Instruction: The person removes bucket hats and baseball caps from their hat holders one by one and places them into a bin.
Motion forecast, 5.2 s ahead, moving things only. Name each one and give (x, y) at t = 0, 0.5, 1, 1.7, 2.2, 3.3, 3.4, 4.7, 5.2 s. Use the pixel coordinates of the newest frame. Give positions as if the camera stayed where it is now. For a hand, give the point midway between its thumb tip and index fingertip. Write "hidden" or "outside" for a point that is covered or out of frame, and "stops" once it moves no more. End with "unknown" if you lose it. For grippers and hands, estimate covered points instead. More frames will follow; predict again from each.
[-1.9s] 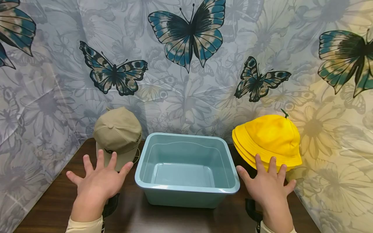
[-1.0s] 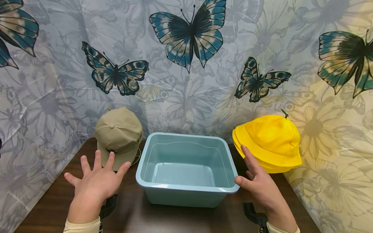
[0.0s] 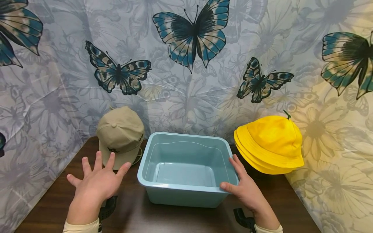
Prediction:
beige baseball cap with SPORT lettering: (121, 134) (121, 134) (121, 134) (121, 134) (124, 135) (124, 135) (124, 135) (116, 131) (114, 123)

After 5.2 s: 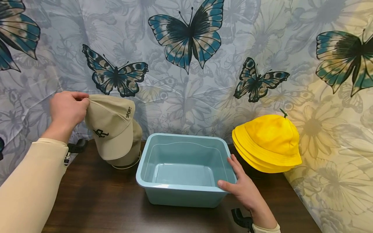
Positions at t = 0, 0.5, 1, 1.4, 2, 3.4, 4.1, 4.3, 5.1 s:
beige baseball cap with SPORT lettering: (111, 125) (110, 125) (100, 121) (93, 120) (104, 125) (159, 130) (186, 149) (191, 153) (188, 163)
left hand: (91, 97) (89, 97) (74, 93) (65, 89) (86, 91) (151, 95) (187, 117) (196, 124) (195, 138)

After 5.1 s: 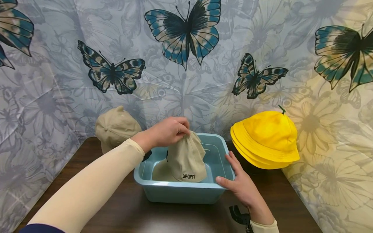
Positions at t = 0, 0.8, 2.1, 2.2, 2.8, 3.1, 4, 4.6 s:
beige baseball cap with SPORT lettering: (185, 161) (190, 166) (195, 175) (195, 175) (185, 171) stops
left hand: (193, 136) (199, 150) (206, 168) (206, 168) (200, 164) (197, 158) (152, 153) (112, 145)

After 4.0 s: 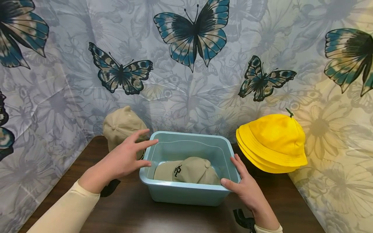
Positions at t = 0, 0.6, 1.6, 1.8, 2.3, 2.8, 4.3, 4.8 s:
left hand: (159, 153) (119, 144) (117, 126) (119, 125) (121, 124) (121, 124) (113, 112) (111, 112)

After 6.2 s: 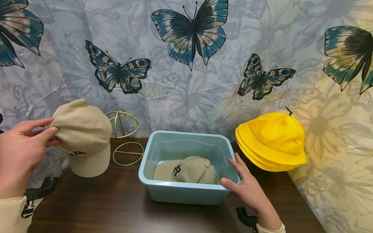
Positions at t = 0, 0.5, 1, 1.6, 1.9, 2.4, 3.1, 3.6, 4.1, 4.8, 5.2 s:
beige baseball cap with black front lettering: (85, 136) (89, 133) (94, 127) (119, 118) (131, 117) (161, 118) (180, 134) (188, 147) (196, 159) (199, 165) (198, 168)
left hand: (57, 123) (57, 118) (63, 110) (91, 96) (104, 95) (139, 95) (167, 109) (186, 124) (199, 139) (205, 153) (205, 156)

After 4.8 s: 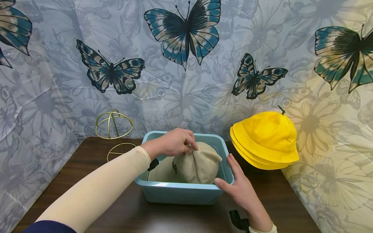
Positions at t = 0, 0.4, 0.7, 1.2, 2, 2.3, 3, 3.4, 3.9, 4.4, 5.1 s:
left hand: (199, 152) (200, 155) (198, 158) (195, 158) (151, 147) (147, 155) (153, 163) (152, 163) (150, 166) stops

